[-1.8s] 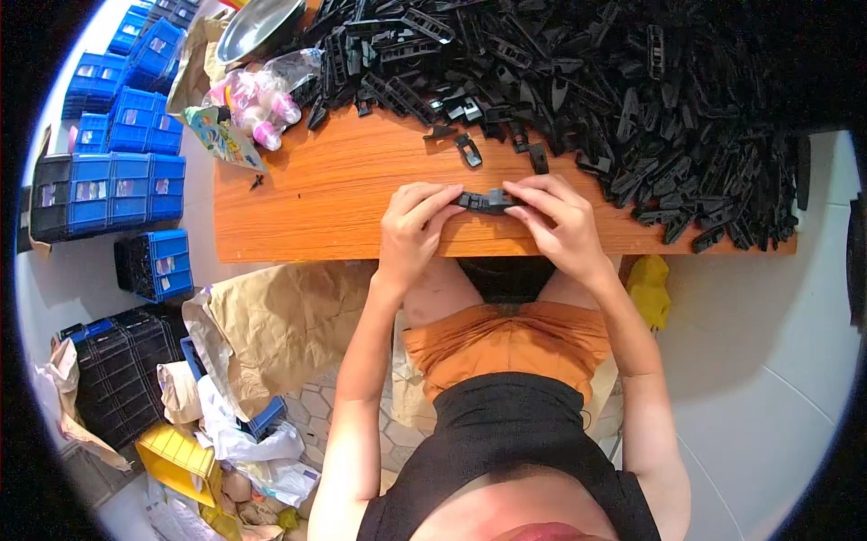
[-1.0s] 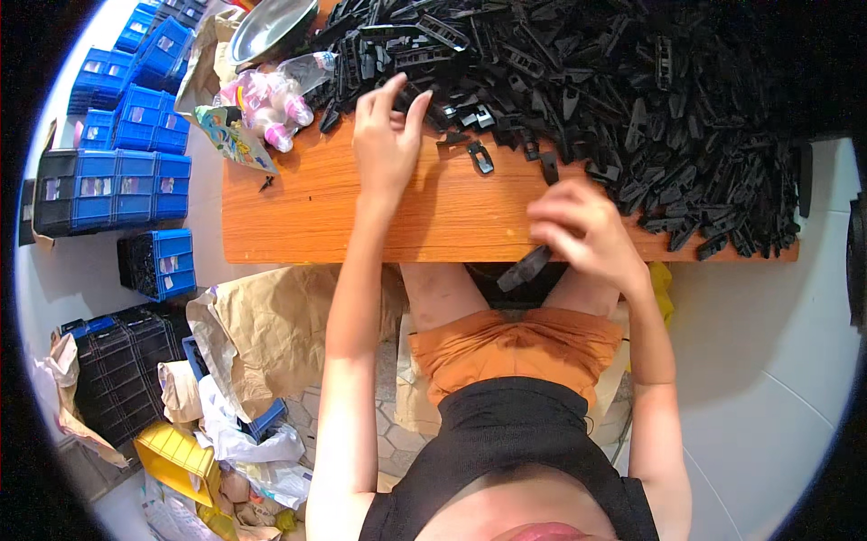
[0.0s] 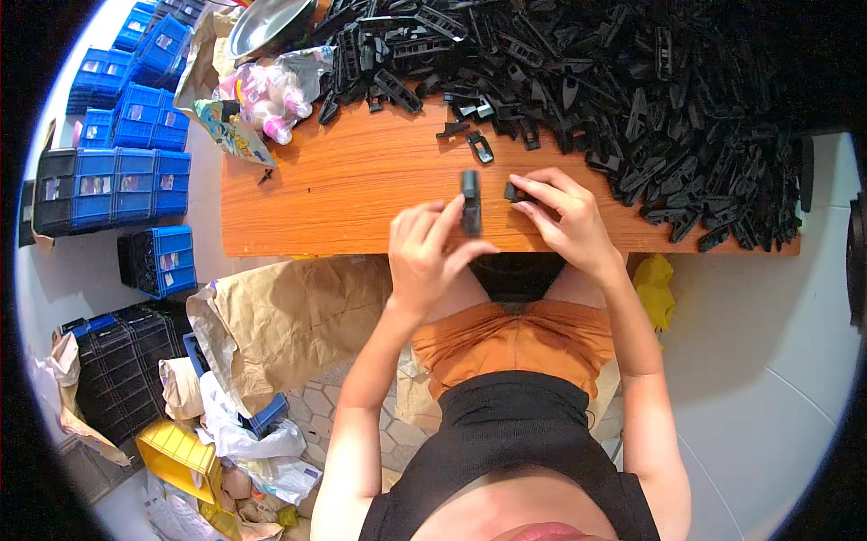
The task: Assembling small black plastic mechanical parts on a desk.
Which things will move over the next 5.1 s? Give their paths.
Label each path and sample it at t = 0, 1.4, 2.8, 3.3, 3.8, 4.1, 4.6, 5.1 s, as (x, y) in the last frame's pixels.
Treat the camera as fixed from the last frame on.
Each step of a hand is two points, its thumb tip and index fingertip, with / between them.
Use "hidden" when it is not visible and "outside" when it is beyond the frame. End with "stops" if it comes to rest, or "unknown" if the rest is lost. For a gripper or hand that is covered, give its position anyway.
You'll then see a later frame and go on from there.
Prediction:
long black plastic clip body: (470, 203) (525, 238) (525, 238) (529, 260) (540, 257) (544, 263) hidden hidden
long black plastic clip body: (397, 91) (399, 111) (469, 189) (510, 237) (524, 234) (524, 240) hidden hidden
small black plastic cap: (480, 146) (501, 160) (492, 184) hidden hidden hidden hidden hidden
left hand: (482, 243)/(461, 200) (421, 109)/(402, 94) (468, 202)/(462, 177) (488, 53)/(453, 5) (427, 54)/(400, 47) (406, 107)/(381, 103) (340, 92)/(361, 73) (403, 29)/(369, 0)
right hand: (522, 208)/(513, 180) (493, 170)/(493, 149) (502, 195)/(487, 175) (512, 274)/(501, 213) (523, 262)/(521, 226) (522, 266)/(520, 230) (468, 283)/(457, 251) (465, 182)/(468, 168)

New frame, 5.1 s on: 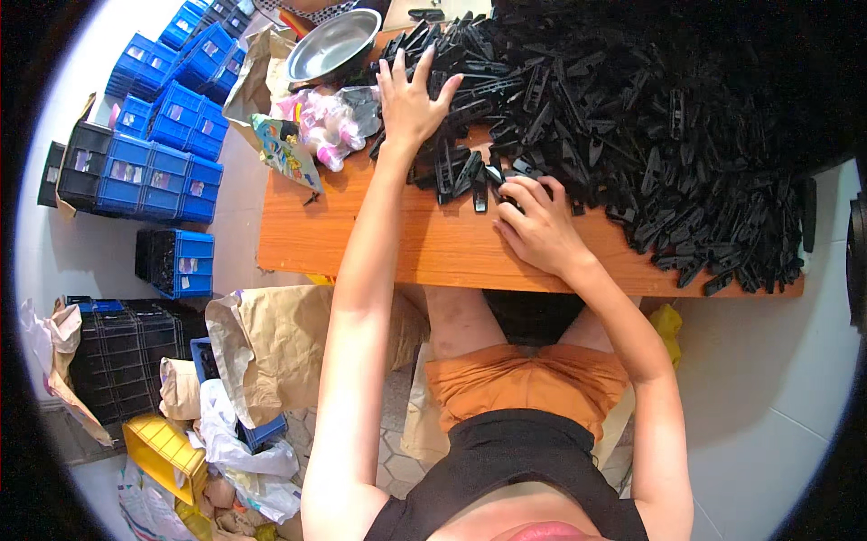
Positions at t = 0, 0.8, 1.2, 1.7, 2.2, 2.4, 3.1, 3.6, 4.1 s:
long black plastic clip body: hidden hidden hidden (460, 207) (504, 259) (516, 254) (545, 272) stops
small black plastic cap: hidden hidden hidden hidden hidden (565, 203) (575, 253) (563, 263) (565, 274)
left hand: (456, 79)/(429, 48) (467, 153)/(445, 134) (504, 259)/(491, 219) (458, 228)/(450, 208) (475, 252)/(475, 274) (486, 256)/(475, 277) (521, 279)/(544, 254) (525, 276)/(532, 253) (522, 279)/(532, 257)
right hand: (500, 226)/(504, 213) (528, 223)/(533, 218) (543, 245)/(548, 223) (507, 233)/(511, 211) (514, 210)/(518, 199) (565, 215)/(576, 204) (587, 265)/(586, 260) (563, 274)/(567, 250) (571, 285)/(568, 264)

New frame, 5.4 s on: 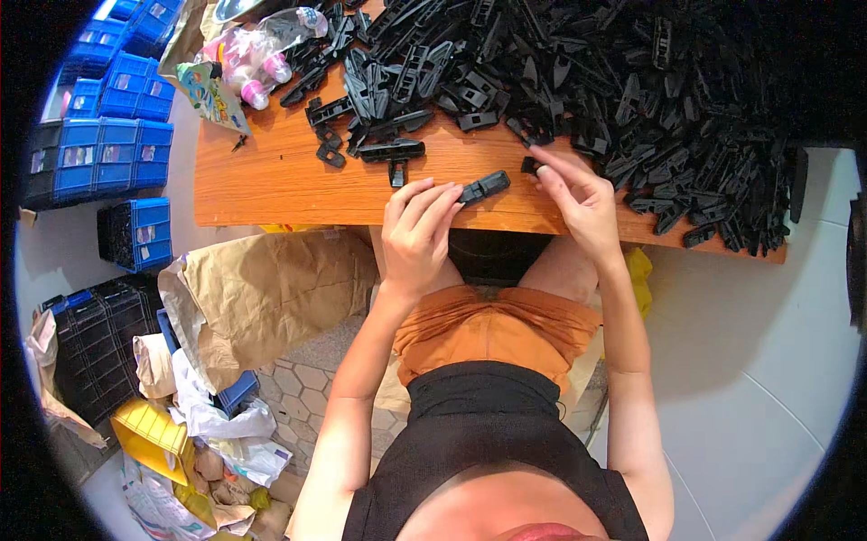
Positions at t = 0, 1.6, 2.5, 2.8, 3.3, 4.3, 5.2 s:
long black plastic clip body: (393, 150) (393, 150) (437, 173) (477, 190) (471, 193) hidden hidden
small black plastic cap: (397, 173) (398, 166) (520, 172) (516, 180) (491, 190) hidden hidden
left hand: (455, 207)/(456, 188) (485, 258)/(488, 249) (437, 203)/(428, 176) (443, 201)/(449, 177) (457, 206)/(466, 188) (428, 195)/(431, 176) (433, 195)/(440, 179)
right hand: (536, 179)/(533, 144) (433, 201)/(407, 181) (520, 185)/(525, 163) (518, 193)/(519, 165) (500, 204)/(487, 178) (507, 181)/(502, 157) (505, 192)/(498, 168)

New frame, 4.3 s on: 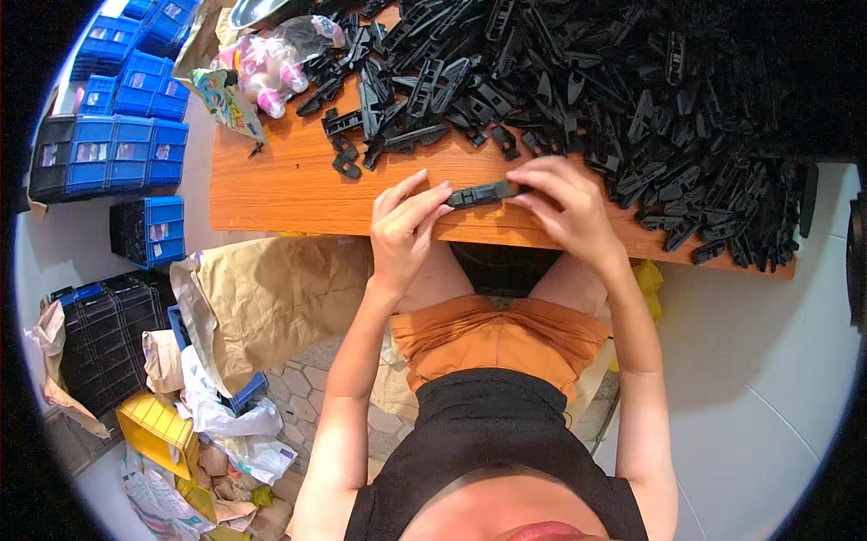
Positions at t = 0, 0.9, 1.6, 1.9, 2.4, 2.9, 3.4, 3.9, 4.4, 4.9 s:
long black plastic clip body: (473, 196) (478, 202) (477, 208) (504, 272) hidden hidden hidden hidden hidden hidden
small black plastic cap: (509, 188) (514, 197) (504, 208) (527, 259) hidden hidden hidden hidden hidden hidden
long black plastic clip body: (417, 138) (417, 138) (417, 138) (417, 138) (440, 175) (476, 201) (485, 212) (487, 227) hidden hidden
small black plastic cap: hidden hidden hidden hidden (526, 144) (508, 201) (515, 215) (512, 230) hidden hidden
long black plastic clip body: hidden hidden hidden hidden hidden hidden hidden hidden (383, 121) (434, 198)
small black plastic cap: hidden hidden hidden hidden hidden (503, 158) (503, 158) (503, 158) (502, 148) (503, 199)
left hand: (442, 208)/(445, 189) (447, 209)/(454, 193) (455, 213)/(461, 199) (448, 180)/(444, 154) (437, 177)/(432, 151) (461, 214)/(459, 189) (465, 223)/(464, 196) (472, 237)/(473, 208) (379, 124)/(365, 105) (456, 217)/(434, 212)
right hand: (519, 197)/(515, 173) (517, 207)/(511, 184) (497, 220)/(498, 198) (520, 263)/(516, 243) (523, 157)/(530, 136) (511, 211)/(515, 193) (528, 228)/(521, 207) (519, 245)/(516, 227) (499, 165)/(506, 138) (503, 207)/(509, 189)

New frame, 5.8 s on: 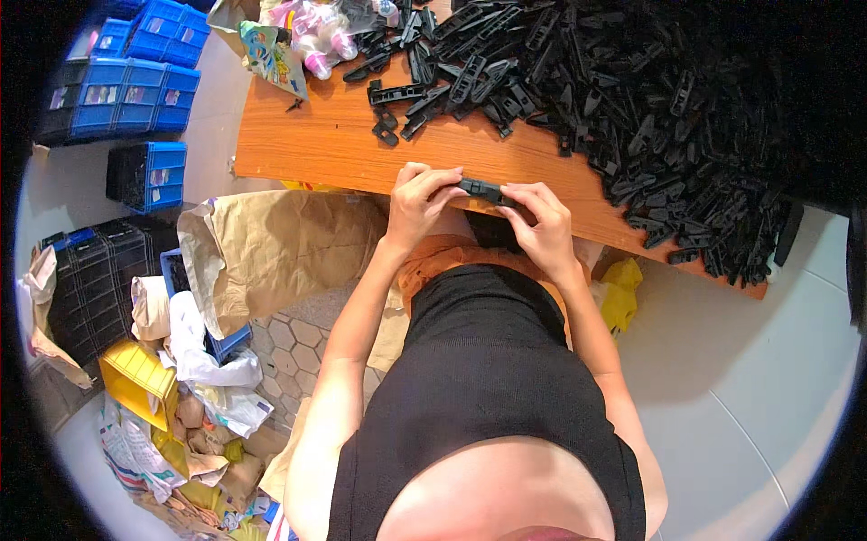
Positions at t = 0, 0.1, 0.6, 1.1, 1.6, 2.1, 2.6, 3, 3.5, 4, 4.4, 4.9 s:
long black plastic clip body: (477, 188) (479, 189) (484, 206) hidden hidden hidden hidden hidden hidden hidden hidden hidden
bunch of small black plastic caps: (385, 128) (385, 128) (385, 128) (407, 134) (509, 161) (524, 164) hidden hidden hidden hidden hidden hidden
long black plastic clip body: hidden hidden hidden hidden hidden hidden hidden (418, 120) (426, 140) (496, 162) (505, 181) (503, 186)
small black plastic cap: hidden hidden hidden hidden hidden hidden (502, 154) (497, 157) (506, 155) (537, 196) (529, 186) (519, 194)
long black plastic clip body: hidden hidden hidden hidden (403, 95) (403, 95) (403, 95) (391, 121) (378, 127) stops
left hand: (459, 193)/(456, 175) (460, 194)/(457, 177) (462, 184)/(458, 167) (423, 140)/(394, 116) (506, 173)/(491, 139) (372, 137)/(368, 113) (453, 123)/(451, 95) (400, 137)/(395, 128) (415, 170)/(418, 166) (513, 203)/(522, 179) (475, 185)/(493, 160) (489, 191)/(499, 169)
right hand: (504, 210)/(504, 189) (505, 208)/(505, 186) (512, 220)/(507, 201) (527, 243)/(526, 211) (516, 194)/(524, 167) (504, 188)/(503, 162) (518, 170)/(521, 143) (511, 175)/(506, 147) (502, 169)/(497, 145) (532, 206)/(540, 188) (526, 198)/(532, 175) (518, 205)/(519, 185)

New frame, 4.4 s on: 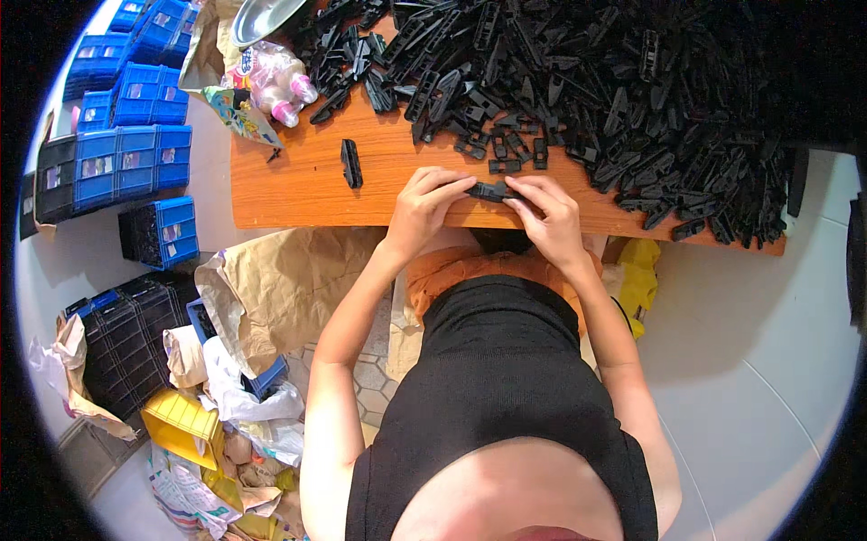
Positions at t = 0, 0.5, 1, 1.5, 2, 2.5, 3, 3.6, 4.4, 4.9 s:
long black plastic clip body: (485, 191) (484, 197) (495, 217) (495, 217) (495, 217) (495, 217) (495, 235) hidden hidden hidden
long black plastic clip body: (351, 164) (351, 164) (360, 171) (444, 172) (489, 188) (488, 185) (488, 213) hidden hidden hidden
small black plastic cap: hidden hidden (508, 167) (540, 167) (517, 179) (515, 187) hidden hidden hidden hidden
long black plastic clip body: hidden hidden hidden hidden hidden hidden hidden (417, 140) (463, 199) (469, 199)
small black plastic cap: hidden hidden hidden hidden hidden hidden hidden (475, 150) (488, 189) (496, 198)
left hand: (459, 200)/(470, 173) (473, 203)/(477, 180) (340, 176)/(365, 145) (436, 198)/(442, 174) (462, 194)/(471, 175) (468, 193)/(473, 178) (463, 167)/(463, 149) (429, 146)/(414, 124) (439, 208)/(445, 186) (448, 209)/(449, 188)
right hand: (511, 203)/(511, 179) (505, 212)/(501, 192) (513, 180)/(512, 159) (537, 179)/(536, 157) (519, 190)/(517, 164) (520, 197)/(515, 176) (513, 220)/(507, 204) (479, 169)/(481, 155) (492, 200)/(488, 181) (498, 212)/(492, 189)

